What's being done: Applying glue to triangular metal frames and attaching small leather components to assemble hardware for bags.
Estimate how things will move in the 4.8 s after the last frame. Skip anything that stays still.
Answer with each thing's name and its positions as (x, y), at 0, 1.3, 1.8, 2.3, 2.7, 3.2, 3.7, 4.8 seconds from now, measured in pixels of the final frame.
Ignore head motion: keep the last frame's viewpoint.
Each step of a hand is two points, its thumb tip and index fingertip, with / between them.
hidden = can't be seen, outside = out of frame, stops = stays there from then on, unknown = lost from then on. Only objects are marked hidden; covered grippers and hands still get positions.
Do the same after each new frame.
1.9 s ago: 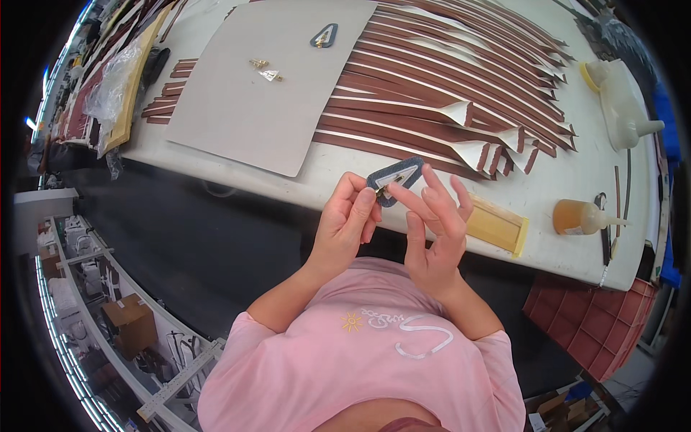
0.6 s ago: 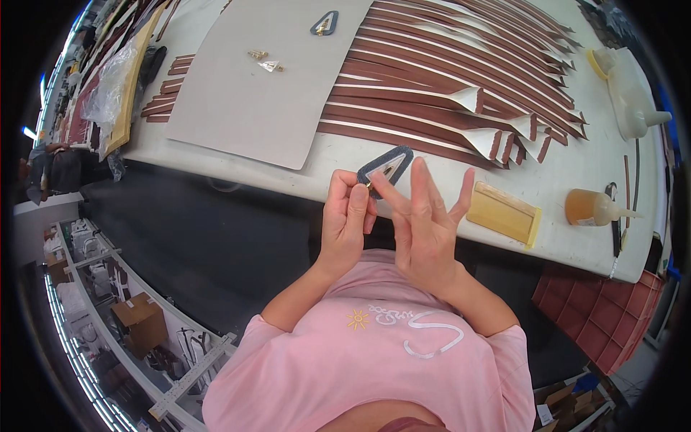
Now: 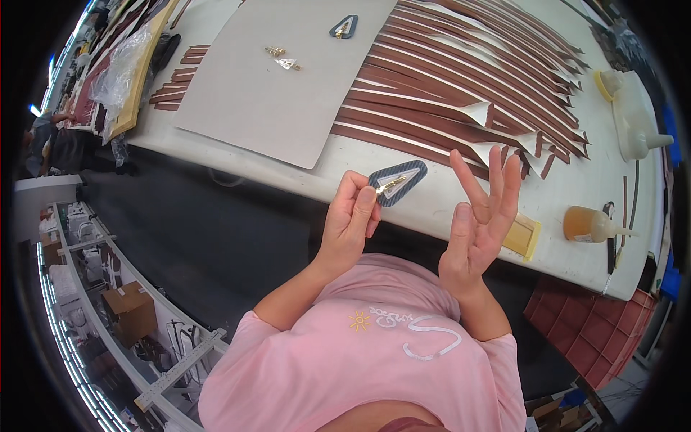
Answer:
blue-edged triangular piece with gold clasp: (396, 181) (441, 206) (440, 197) (437, 196) (430, 193) (417, 184) (413, 177) (417, 189)
left hand: (368, 188)/(372, 198) (408, 202)/(410, 209) (405, 194)/(412, 197) (406, 203)/(407, 203) (400, 194)/(401, 201) (394, 187)/(392, 196) (392, 189)/(389, 196) (392, 193)/(391, 201)
right hand: (465, 205)/(510, 162) (438, 221)/(444, 202) (437, 211)/(437, 197) (436, 209)/(437, 196) (430, 210)/(434, 202) (436, 221)/(442, 218) (435, 222)/(425, 216) (492, 217)/(492, 169)

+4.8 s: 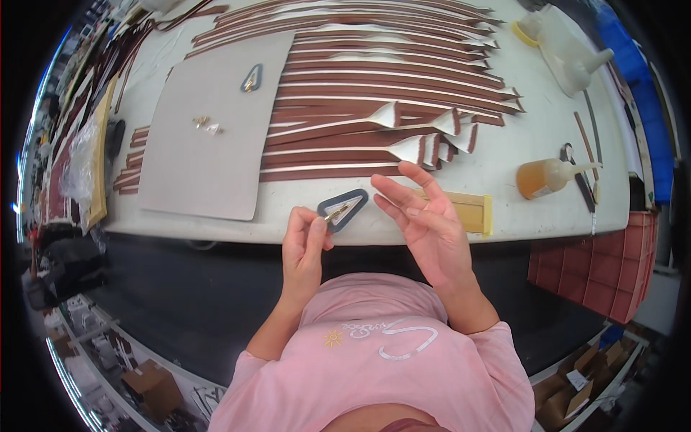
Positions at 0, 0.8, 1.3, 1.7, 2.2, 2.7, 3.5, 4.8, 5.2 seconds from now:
blue-edged triangular piece with gold clasp: (342, 208) (330, 193) (338, 195) (335, 211) (327, 211) (325, 211) (322, 211) (330, 211) (326, 205)
left hand: (320, 220)/(323, 227) (307, 208)/(311, 210) (314, 206)/(319, 211) (313, 224)/(319, 227) (310, 225)/(317, 230) (312, 227)/(316, 233) (306, 227)/(314, 231) (302, 222)/(309, 225) (300, 205)/(306, 215)
right hand: (412, 211)/(402, 166) (514, 220)/(512, 215) (520, 236)/(524, 214) (495, 244)/(501, 229) (356, 239)/(356, 242) (357, 236)/(351, 243) (346, 247)/(340, 246) (513, 222)/(527, 211) (505, 225)/(503, 210)

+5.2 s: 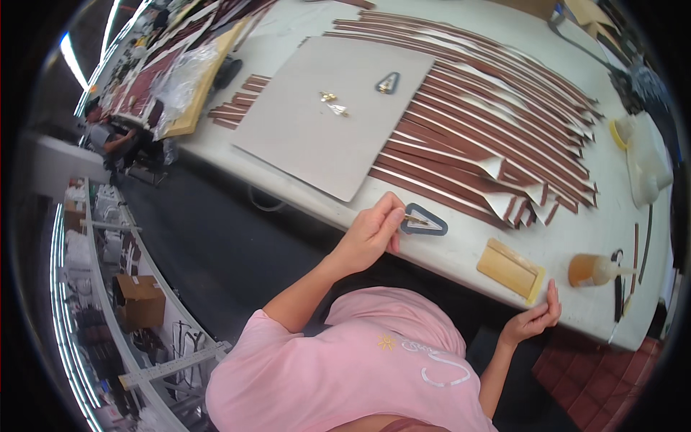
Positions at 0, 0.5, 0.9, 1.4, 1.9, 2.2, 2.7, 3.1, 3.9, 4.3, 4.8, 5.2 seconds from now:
blue-edged triangular piece with gold clasp: (422, 221) (329, 154) (408, 193) (447, 242) (449, 248) (437, 256) (441, 245) (433, 241) (423, 235) (426, 236) stops
amber glue squeeze bottle: (591, 270) (591, 270) (591, 270) (592, 270) (510, 283) (490, 285) (488, 282) (485, 276) (575, 242) (540, 218) (540, 214) (535, 209)
gray cardboard sheet: (335, 110) (326, 89) (338, 99) stops
left hand: (401, 211)/(400, 222) (303, 151)/(311, 162) (382, 177)/(384, 190) (434, 219)/(429, 231) (440, 223)/(433, 233) (432, 233)/(421, 240) (433, 220)/(435, 226) (425, 217)/(425, 225) (414, 212)/(411, 220) (415, 213)/(412, 221) stops
right hand: (547, 303)/(551, 290) (544, 304)/(546, 294) (548, 306)/(560, 303) (586, 266)/(608, 263) (528, 304)/(484, 265) (506, 306)/(465, 254) (508, 301)/(465, 250) (504, 291)/(467, 242) (610, 256)/(593, 202) (573, 231)/(566, 173) (570, 214)/(559, 175) (565, 203)/(556, 168)

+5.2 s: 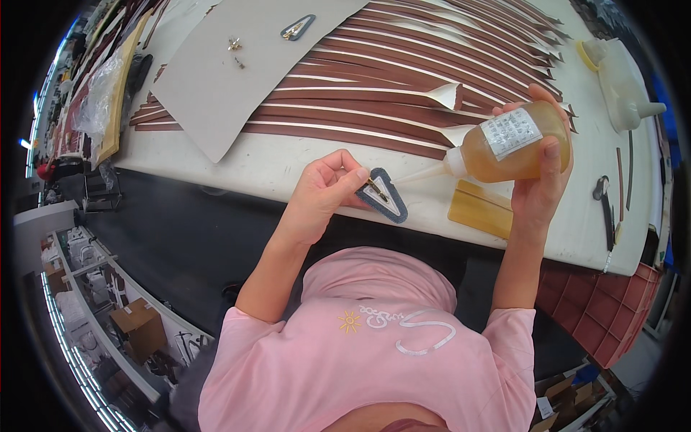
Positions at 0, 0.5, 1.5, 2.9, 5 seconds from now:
blue-edged triangular piece with gold clasp: (383, 195) (384, 192) (398, 148) (364, 179) (360, 174)
amber glue squeeze bottle: (513, 144) (509, 153) (503, 171) (490, 141) (480, 143)
left hand: (364, 170)/(361, 178) (364, 169)/(362, 177) (369, 167)/(373, 162) (361, 207)/(355, 213) (359, 201)/(354, 208)
right hand: (554, 136)/(530, 90) (545, 132)/(524, 102) (522, 150)/(465, 141) (529, 125)/(519, 97) (522, 133)/(512, 103)

